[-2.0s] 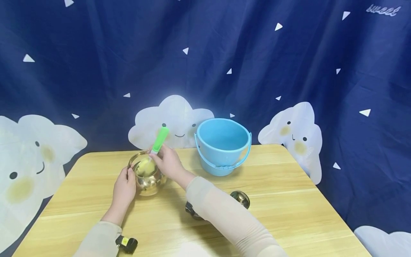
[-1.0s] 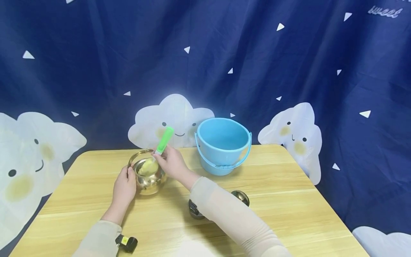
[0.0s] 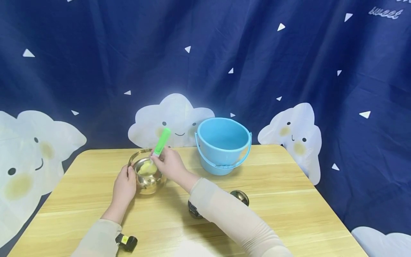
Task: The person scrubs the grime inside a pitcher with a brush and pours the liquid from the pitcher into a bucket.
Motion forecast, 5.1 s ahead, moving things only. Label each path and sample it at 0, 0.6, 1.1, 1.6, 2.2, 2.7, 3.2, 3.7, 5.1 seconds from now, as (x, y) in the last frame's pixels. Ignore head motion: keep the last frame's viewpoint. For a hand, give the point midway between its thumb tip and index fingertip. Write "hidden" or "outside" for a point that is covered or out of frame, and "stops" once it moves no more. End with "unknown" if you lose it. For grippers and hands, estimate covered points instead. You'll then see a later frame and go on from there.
green-handled yellow sponge brush: (158, 152) (155, 153) (152, 153) (149, 153) (148, 150) (149, 149) (151, 149) (154, 149) (158, 150)
right hand: (148, 156) (146, 157) (143, 158) (140, 157) (139, 154) (141, 153) (143, 151) (146, 151) (150, 153)

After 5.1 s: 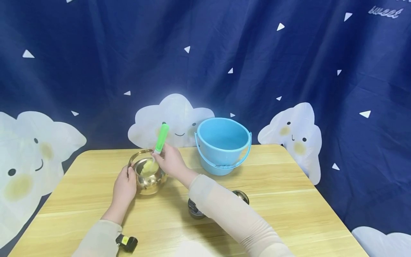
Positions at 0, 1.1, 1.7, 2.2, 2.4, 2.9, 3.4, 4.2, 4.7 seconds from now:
green-handled yellow sponge brush: (158, 150) (157, 152) (152, 153) (149, 152) (148, 153) (146, 152) (146, 151) (150, 150) (155, 150)
right hand: (150, 153) (148, 157) (144, 159) (140, 158) (140, 158) (138, 157) (138, 155) (143, 152) (147, 153)

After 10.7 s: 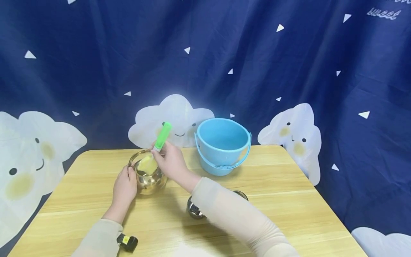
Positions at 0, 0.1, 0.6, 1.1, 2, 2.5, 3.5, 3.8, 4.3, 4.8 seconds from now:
green-handled yellow sponge brush: (158, 148) (159, 147) (161, 147) (163, 145) (171, 142) (185, 141) (222, 144) (231, 144) (241, 146) (256, 147)
right hand: (149, 149) (150, 149) (152, 147) (154, 146) (161, 144) (176, 141) (212, 146) (219, 145) (230, 147) (246, 147)

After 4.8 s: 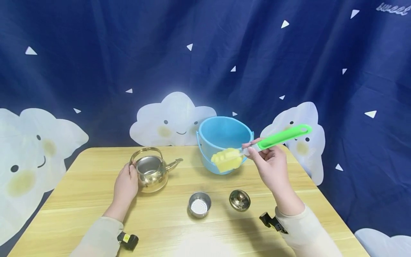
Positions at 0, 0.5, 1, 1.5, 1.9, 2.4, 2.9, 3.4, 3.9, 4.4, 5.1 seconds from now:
green-handled yellow sponge brush: (259, 146) (273, 145) (286, 144) (297, 145) (297, 145) (296, 146) (293, 147) (289, 149) (287, 153) (281, 155) (271, 159)
right hand: (249, 146) (261, 144) (273, 143) (283, 144) (285, 144) (286, 145) (285, 147) (283, 148) (282, 153) (277, 155) (269, 158)

